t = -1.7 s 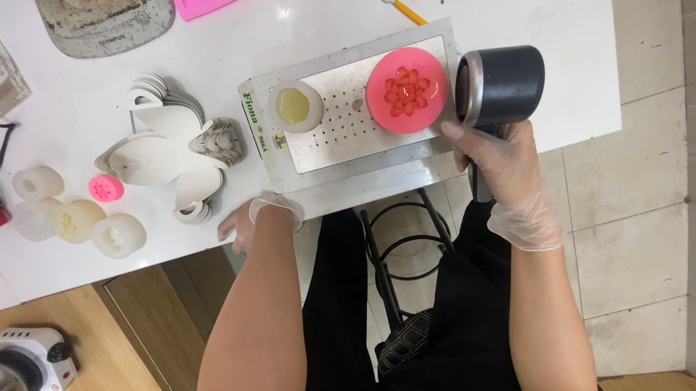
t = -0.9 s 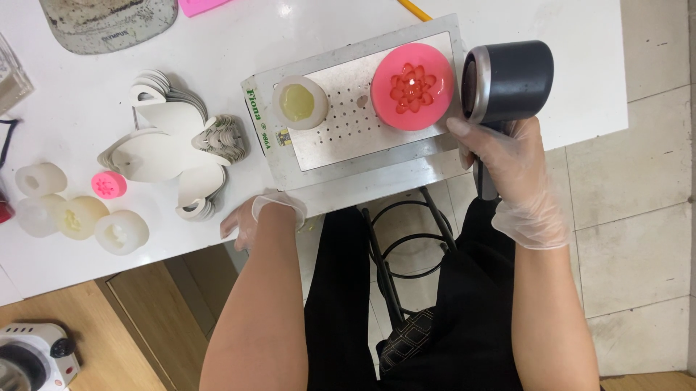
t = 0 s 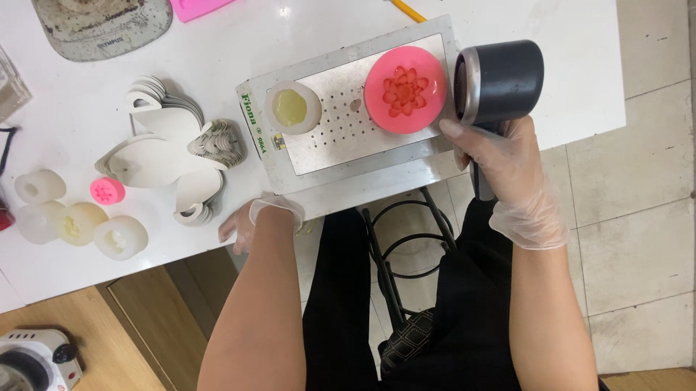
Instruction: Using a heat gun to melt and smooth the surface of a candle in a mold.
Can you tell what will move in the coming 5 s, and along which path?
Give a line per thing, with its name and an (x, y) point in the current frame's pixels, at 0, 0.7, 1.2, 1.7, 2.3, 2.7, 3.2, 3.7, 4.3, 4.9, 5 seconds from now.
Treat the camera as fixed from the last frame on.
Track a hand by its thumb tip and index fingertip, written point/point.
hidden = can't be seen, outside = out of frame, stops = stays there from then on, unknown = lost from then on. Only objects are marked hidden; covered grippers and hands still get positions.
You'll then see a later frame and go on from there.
black and silver handheld heat gun: (497, 92) (503, 93) (501, 96) (491, 98) (478, 99) (472, 106) (478, 100) (477, 103) stops
right hand: (442, 127)/(449, 122) (447, 127)/(453, 122) (448, 126)/(453, 121) (439, 131)/(445, 126) (431, 133)/(446, 140) (428, 138)/(439, 141) (430, 137)/(440, 138) (428, 140)/(436, 138) (432, 138)/(440, 140) (429, 142)/(432, 136) (431, 140)/(434, 129)

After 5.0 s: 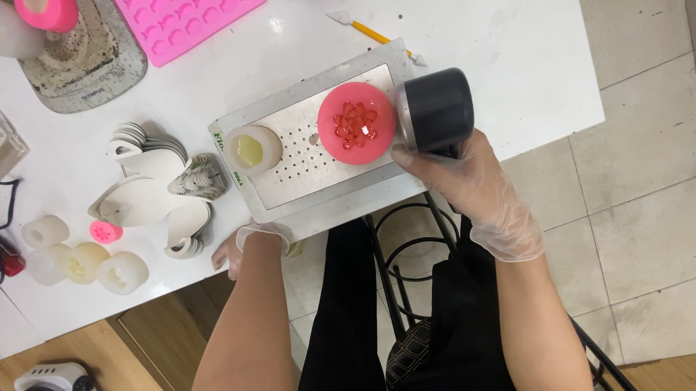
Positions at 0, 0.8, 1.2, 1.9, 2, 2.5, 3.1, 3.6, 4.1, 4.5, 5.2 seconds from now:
black and silver handheld heat gun: (434, 119) (453, 115) (456, 113) (460, 112) (462, 112) (460, 121) (457, 126) (459, 123) (455, 122) stops
right hand: (396, 157)/(400, 145) (407, 151)/(415, 148) (410, 148)/(417, 143) (416, 146)/(420, 140) (418, 145)/(421, 139) (421, 149)/(422, 145) (433, 163)/(426, 159) (431, 157)/(420, 154) (435, 150)/(419, 148) (442, 144)/(419, 145) (463, 139)/(425, 142)

